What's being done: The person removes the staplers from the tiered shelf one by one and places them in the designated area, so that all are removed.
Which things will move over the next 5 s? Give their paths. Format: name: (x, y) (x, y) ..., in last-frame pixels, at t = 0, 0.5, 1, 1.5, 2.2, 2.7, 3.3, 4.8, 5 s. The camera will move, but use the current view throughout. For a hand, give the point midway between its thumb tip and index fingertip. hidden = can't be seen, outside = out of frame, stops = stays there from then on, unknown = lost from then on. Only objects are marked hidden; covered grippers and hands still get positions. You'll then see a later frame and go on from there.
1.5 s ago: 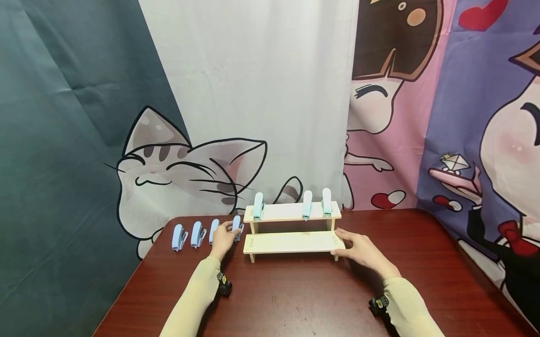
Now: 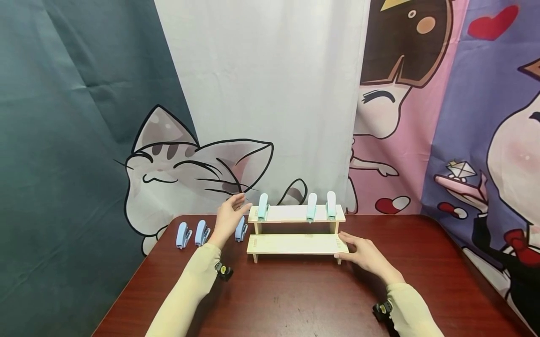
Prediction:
mint green stapler: (263, 207) (263, 207) (264, 205) (265, 205) (259, 204) (230, 204) (184, 210) (164, 247) (166, 250)
left hand: (246, 200) (257, 200) (264, 203) (263, 205) (255, 203) (224, 202) (178, 209) (157, 247) (158, 250)

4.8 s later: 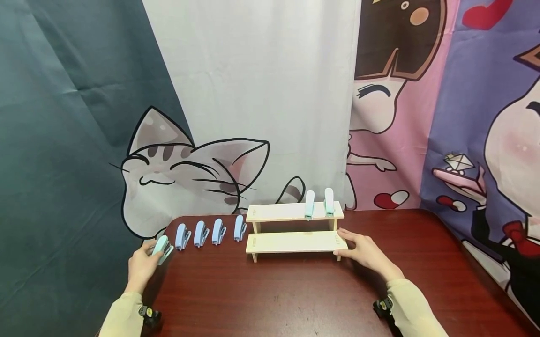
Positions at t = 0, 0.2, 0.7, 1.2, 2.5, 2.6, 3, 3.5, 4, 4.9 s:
mint green stapler: (162, 249) (164, 252) (165, 256) (165, 257) stops
left hand: (155, 249) (157, 252) (159, 256) (158, 257) (163, 243) (166, 240) (188, 223) (219, 210) (248, 206) (293, 206)

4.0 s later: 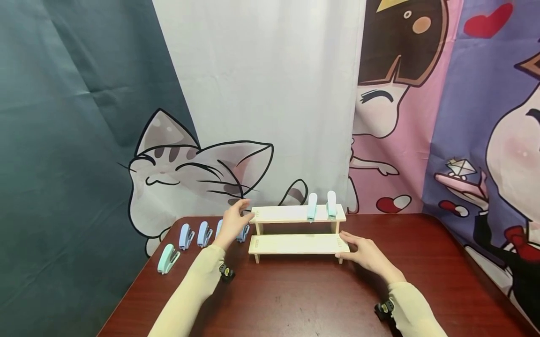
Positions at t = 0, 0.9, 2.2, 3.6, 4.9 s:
mint green stapler: (312, 207) (312, 207) (313, 205) (257, 193) (188, 211)
left hand: (251, 207) (296, 207) (312, 207) (254, 194) (182, 212)

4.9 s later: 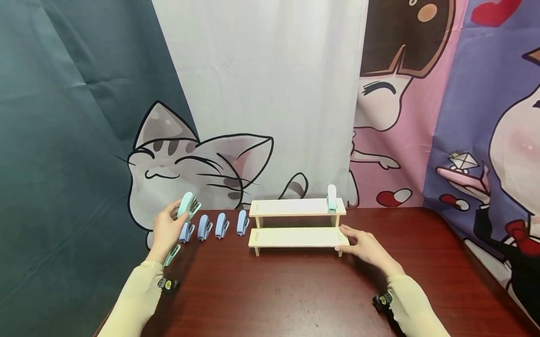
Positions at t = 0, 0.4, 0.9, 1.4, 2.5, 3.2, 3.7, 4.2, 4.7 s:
mint green stapler: (188, 205) (186, 219) (190, 234) (193, 243) (190, 247) (190, 250) stops
left hand: (181, 206) (179, 220) (183, 236) (186, 245) (183, 250) (183, 253) (182, 246) (184, 235) (206, 214)

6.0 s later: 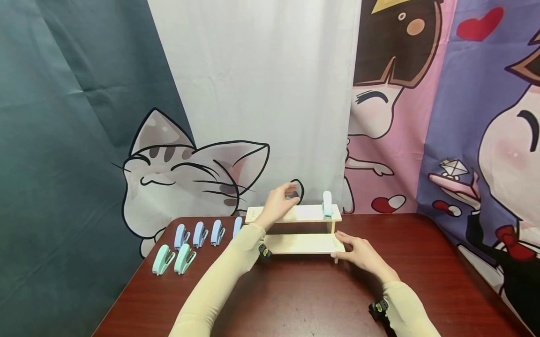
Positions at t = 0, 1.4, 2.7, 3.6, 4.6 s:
mint green stapler: (327, 205) (328, 200) (317, 197) (269, 191) (218, 201)
left hand: (298, 191) (331, 200) (314, 196) (265, 191) (212, 202)

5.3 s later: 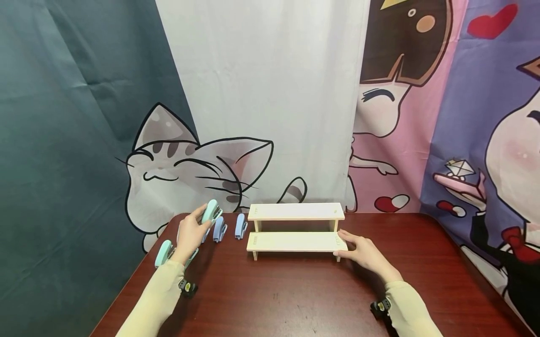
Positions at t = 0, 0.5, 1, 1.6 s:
mint green stapler: (212, 213) (213, 225) (217, 237) (217, 245)
left hand: (205, 213) (207, 225) (211, 237) (212, 245)

